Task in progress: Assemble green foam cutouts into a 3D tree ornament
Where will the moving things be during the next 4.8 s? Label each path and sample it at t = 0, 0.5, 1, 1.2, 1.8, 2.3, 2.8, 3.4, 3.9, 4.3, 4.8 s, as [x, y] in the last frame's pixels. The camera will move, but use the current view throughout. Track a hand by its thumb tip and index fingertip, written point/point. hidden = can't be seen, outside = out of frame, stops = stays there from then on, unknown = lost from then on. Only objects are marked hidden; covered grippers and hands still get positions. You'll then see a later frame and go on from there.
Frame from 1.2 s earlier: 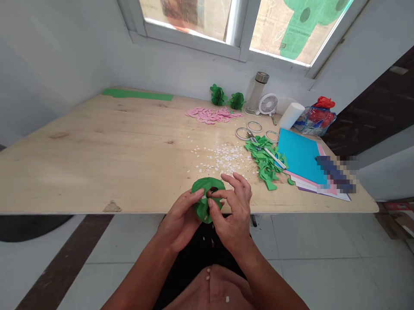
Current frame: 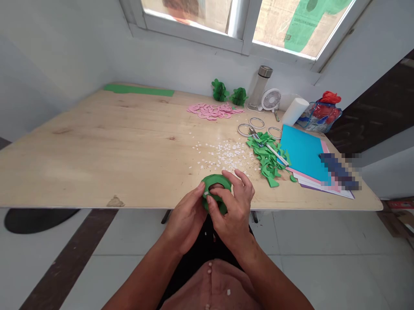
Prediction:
green layered cutout ornament: [215, 191] [217, 190] [217, 188] [212, 183] [212, 175] [214, 177] [212, 179] [211, 178] stops
left hand: [207, 183]/[217, 181] [212, 188]/[220, 183] [214, 188]/[217, 187] [206, 185]/[211, 183] [205, 190]/[202, 186] [208, 193]/[205, 191] [207, 194]/[205, 191] [203, 190]/[200, 190] stops
right hand: [213, 196]/[210, 195] [211, 198]/[210, 195] [214, 199]/[211, 191] [226, 201]/[219, 194] [210, 196]/[209, 200] [212, 199]/[212, 204] [210, 199]/[211, 207] [209, 198]/[208, 199] [210, 197]/[209, 202] [210, 196]/[206, 202] [214, 196]/[210, 200]

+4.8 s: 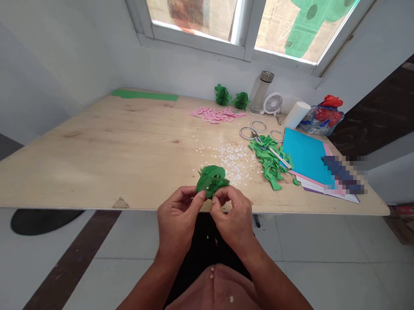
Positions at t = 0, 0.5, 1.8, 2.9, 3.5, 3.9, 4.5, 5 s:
green layered cutout ornament: [212, 181] [208, 182] [213, 181] [212, 182] [210, 184] [207, 186] [198, 182] [199, 182]
left hand: [207, 193]/[203, 192] [198, 186]/[193, 188] [220, 198]/[220, 183] [214, 204]/[212, 204] [221, 202]/[221, 214] [216, 197]/[215, 209] [213, 200]/[217, 205] [212, 198]/[215, 202]
right hand: [218, 198]/[214, 202] [228, 229]/[223, 237] [227, 192]/[236, 175] [228, 196]/[233, 180] [228, 194]/[233, 178] [226, 196]/[225, 190] [222, 197]/[214, 195] [222, 196]/[214, 195]

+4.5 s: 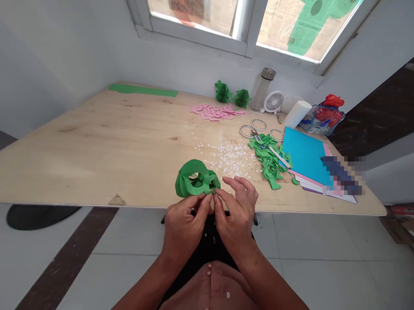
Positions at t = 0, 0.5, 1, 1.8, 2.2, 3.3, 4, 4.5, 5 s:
green layered cutout ornament: [197, 180] [197, 180] [198, 179] [201, 180] [201, 181] [212, 184] [206, 190] [203, 195] [201, 197]
left hand: [211, 199]/[216, 204] [211, 197]/[213, 201] [208, 196]/[208, 202] [209, 192]/[206, 200] [209, 194]/[208, 199] [199, 202]/[202, 194] [197, 190]/[197, 174] [199, 187]/[197, 176] [199, 186]/[195, 174]
right hand: [220, 195]/[213, 194] [221, 195]/[212, 194] [229, 196]/[222, 194] [236, 223]/[230, 225] [234, 215]/[229, 204] [228, 186]/[231, 176] [224, 192]/[226, 178] [220, 194]/[221, 181] [220, 193]/[219, 182]

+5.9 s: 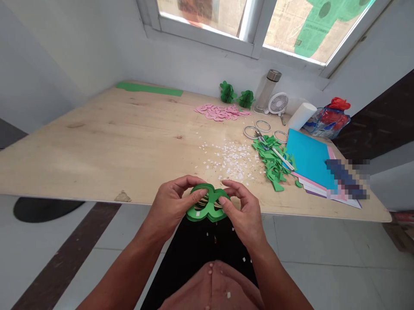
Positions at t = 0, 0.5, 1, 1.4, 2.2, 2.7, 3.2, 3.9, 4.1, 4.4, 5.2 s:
green layered cutout ornament: [208, 202] [210, 202] [209, 203] [208, 208] [206, 205] [208, 206] [213, 202] [215, 196] [215, 196] [214, 195] [218, 197]
left hand: [209, 192]/[206, 186] [209, 192]/[206, 187] [206, 191]/[206, 189] [212, 200]/[211, 199] [210, 194]/[205, 182] [208, 199]/[208, 188] [207, 200]/[219, 204] [220, 201]/[224, 196] [220, 200]/[223, 194] [217, 196]/[221, 191] [219, 194]/[224, 194]
right hand: [221, 200]/[221, 183] [224, 199]/[223, 186] [226, 200]/[224, 188] [224, 203]/[221, 191] [230, 213]/[224, 200] [226, 208]/[228, 188] [226, 200]/[227, 185] [227, 198]/[229, 184] [228, 196]/[232, 180] [228, 199]/[227, 194] [228, 198]/[225, 196]

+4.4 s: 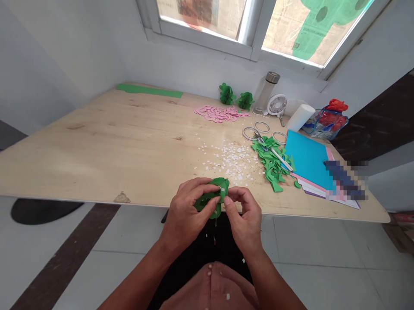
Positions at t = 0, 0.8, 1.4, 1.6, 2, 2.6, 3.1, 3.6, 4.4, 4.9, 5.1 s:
green layered cutout ornament: [213, 195] [217, 197] [218, 198] [218, 198] [219, 198] [214, 200] [213, 198] [209, 202] stops
left hand: [216, 197]/[220, 192] [218, 195]/[223, 195] [219, 193]/[224, 195] [219, 194]/[225, 197] [219, 194]/[224, 195] [216, 192]/[217, 197] [176, 213]/[174, 225] [179, 189]/[185, 192] [206, 199]/[211, 186] [214, 201]/[211, 180] [215, 199]/[211, 181]
right hand: [227, 199]/[226, 194] [227, 199]/[224, 196] [226, 198]/[222, 195] [225, 199]/[221, 195] [226, 198]/[222, 195] [227, 196]/[224, 194] [228, 196]/[225, 193] [225, 199]/[221, 196] [223, 200]/[218, 197] stops

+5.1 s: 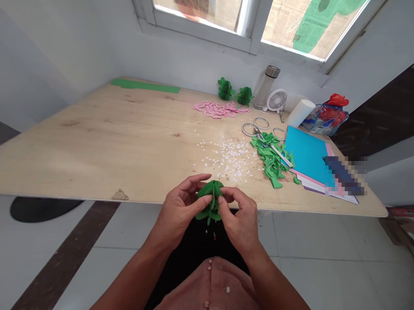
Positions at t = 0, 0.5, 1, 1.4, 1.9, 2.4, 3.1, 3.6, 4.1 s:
green layered cutout ornament: [210, 201] [209, 200] [209, 201] [214, 199] [213, 197] stops
left hand: [214, 196]/[210, 178] [215, 192]/[212, 178] [216, 190]/[214, 179] [217, 192]/[215, 180] [211, 192]/[203, 176] [211, 191]/[204, 187] [219, 210]/[219, 204] [212, 203]/[212, 202] [211, 199]/[210, 200]
right hand: [222, 199]/[215, 196] [221, 199]/[214, 195] [221, 200]/[215, 197] [225, 195]/[220, 193] [224, 198]/[220, 193] [225, 203]/[219, 196] [226, 198]/[220, 192] [226, 198]/[221, 191] [228, 196]/[224, 189]

